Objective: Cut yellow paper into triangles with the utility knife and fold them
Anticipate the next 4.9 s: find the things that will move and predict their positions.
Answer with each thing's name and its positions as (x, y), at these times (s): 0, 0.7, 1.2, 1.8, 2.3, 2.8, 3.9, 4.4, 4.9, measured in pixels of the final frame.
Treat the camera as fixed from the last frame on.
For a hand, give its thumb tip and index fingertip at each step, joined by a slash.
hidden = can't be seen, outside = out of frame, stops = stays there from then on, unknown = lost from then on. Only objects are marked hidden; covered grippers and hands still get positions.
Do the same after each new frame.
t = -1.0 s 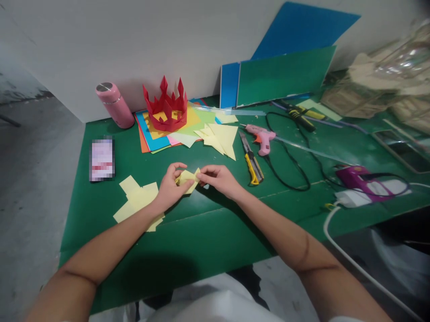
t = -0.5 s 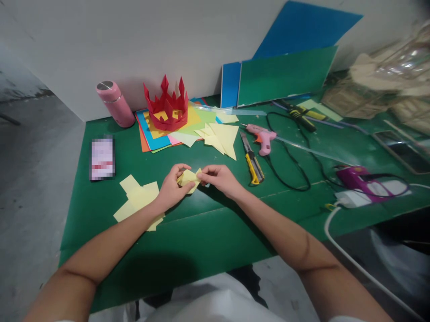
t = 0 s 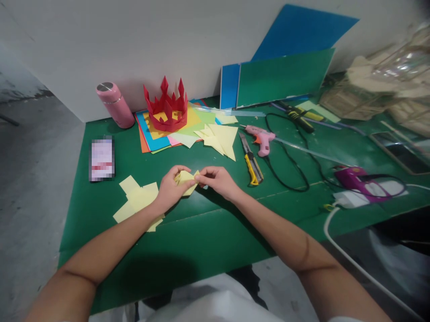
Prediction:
left hand: (195, 181)/(188, 173) (196, 182)/(190, 174) (195, 181)/(190, 175) (191, 178)/(185, 170) (194, 178)/(186, 171) (193, 175)/(184, 169) stops

